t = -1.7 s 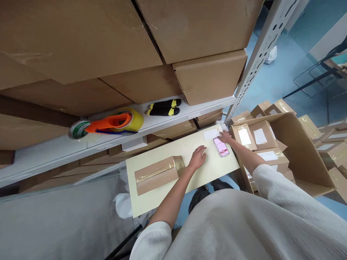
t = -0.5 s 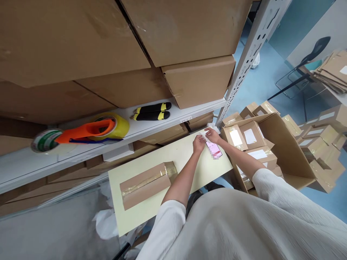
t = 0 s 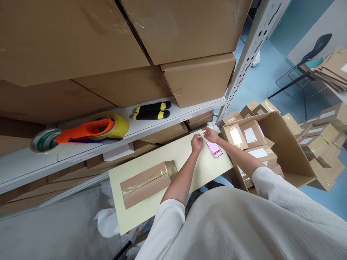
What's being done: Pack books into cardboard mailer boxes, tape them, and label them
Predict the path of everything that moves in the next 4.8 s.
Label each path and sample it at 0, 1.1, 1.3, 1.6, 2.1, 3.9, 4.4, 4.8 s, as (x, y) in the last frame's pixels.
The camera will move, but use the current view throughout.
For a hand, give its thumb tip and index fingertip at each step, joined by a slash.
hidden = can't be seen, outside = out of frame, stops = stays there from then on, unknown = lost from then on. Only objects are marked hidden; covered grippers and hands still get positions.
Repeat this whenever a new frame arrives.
white adhesive label: (202, 134) (202, 134) (202, 134) (203, 134) (202, 133) (186, 137) (184, 141) (170, 154)
left hand: (201, 139)/(201, 136) (201, 139)/(200, 136) (200, 140)/(199, 137) (202, 138)/(201, 137) (204, 138)/(202, 136) (180, 142)/(179, 140) (179, 144)/(176, 143) (157, 162)/(153, 160)
right hand: (205, 136)/(202, 131) (207, 136)/(202, 131) (207, 135)/(203, 131) (208, 136)/(203, 132) (204, 136)/(202, 132) (214, 137)/(213, 133) (196, 149)/(195, 138) (181, 153)/(180, 152)

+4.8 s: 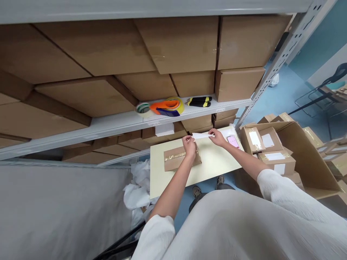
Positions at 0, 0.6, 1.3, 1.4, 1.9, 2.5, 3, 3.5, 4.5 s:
small taped cardboard box: (179, 157) (179, 157) (181, 159) (181, 159) (181, 159) (181, 158) (183, 159) (203, 155) (302, 172)
white adhesive label: (201, 135) (183, 152) (182, 155) (182, 156) (182, 157) (183, 155) (183, 156) (204, 153) (300, 170)
left hand: (192, 139)/(190, 137) (171, 154)/(170, 153) (173, 161)/(169, 160) (173, 161)/(170, 161) (172, 162)/(175, 159) (178, 165)/(174, 155) (176, 165)/(170, 154) (196, 164)/(191, 150) (290, 177)/(295, 165)
right hand: (210, 135)/(209, 135) (191, 153)/(189, 150) (191, 155)/(191, 147) (191, 155)/(191, 147) (189, 157)/(188, 151) (184, 161)/(189, 150) (193, 158)/(198, 149) (216, 159)/(221, 150) (313, 185)/(317, 179)

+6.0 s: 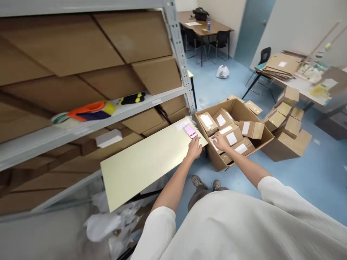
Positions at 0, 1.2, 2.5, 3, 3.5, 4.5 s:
left hand: (200, 144)/(201, 137) (94, 234)/(88, 224) outside unknown
right hand: (214, 141)/(211, 139) (111, 204)/(106, 207) outside outside outside outside

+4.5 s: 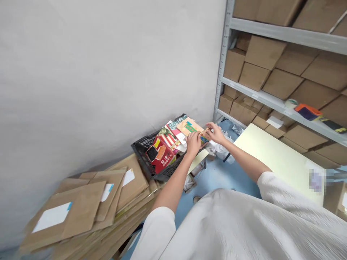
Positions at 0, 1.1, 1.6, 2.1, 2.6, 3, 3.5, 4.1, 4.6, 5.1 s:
small pink picture book: (204, 136) (256, 135) (255, 131) (253, 131) (256, 130) (255, 129) (252, 135) (251, 133) (250, 129) (252, 128)
right hand: (207, 130)/(205, 126) (259, 138)/(262, 140) (257, 132)/(258, 132) (257, 134)/(256, 133) (257, 132)/(258, 132) (256, 133)/(256, 132) (255, 139)/(255, 138) (250, 143)/(250, 139) (249, 140)/(249, 134) (252, 138)/(252, 134)

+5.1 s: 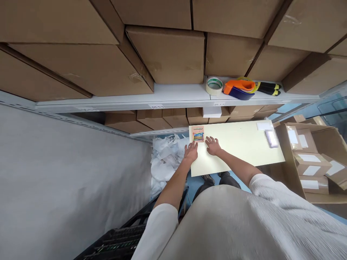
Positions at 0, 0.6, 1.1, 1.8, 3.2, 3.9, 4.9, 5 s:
black and yellow utility knife: (268, 90) (268, 90) (268, 90) (267, 125) (265, 145) stops
orange tape dispenser with yellow tape: (240, 88) (240, 88) (240, 88) (240, 88) (239, 87) (259, 106) (254, 141) (254, 141)
left hand: (195, 152)/(198, 143) (216, 147)/(217, 140) (230, 152)/(231, 147) (234, 152)/(235, 149) (224, 158)/(225, 154) (226, 157)/(227, 154) (230, 161)/(230, 158) (230, 161)/(230, 157)
right hand: (208, 149)/(204, 141) (249, 123)/(246, 116) (267, 97)/(266, 91) (267, 131)/(267, 127) (244, 96)/(240, 86) (260, 116)/(258, 109) (253, 146)/(251, 143) (252, 145)/(251, 142)

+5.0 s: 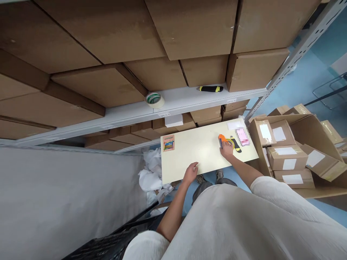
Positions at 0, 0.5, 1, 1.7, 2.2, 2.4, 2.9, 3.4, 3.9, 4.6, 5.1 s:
white foam wrapping sheet: (150, 180) (150, 180) (150, 180) (150, 180) (150, 180) (150, 180) (148, 183) (129, 193) (123, 194) (175, 158) (189, 156)
left hand: (197, 167)/(199, 163) (188, 170)/(189, 165) (168, 200)/(167, 194) (154, 208)/(152, 203) (154, 196)/(153, 192) (155, 192)/(153, 189) (160, 189)/(158, 186) unknown
right hand: (221, 148)/(221, 145) (207, 147)/(207, 146) (181, 170)/(181, 168) (153, 185)/(152, 184) (152, 180)/(151, 181) (154, 178)/(154, 179) (155, 182)/(155, 182) (126, 195)/(127, 195) (113, 185)/(115, 183) (189, 159)/(190, 155) (203, 157)/(203, 152)

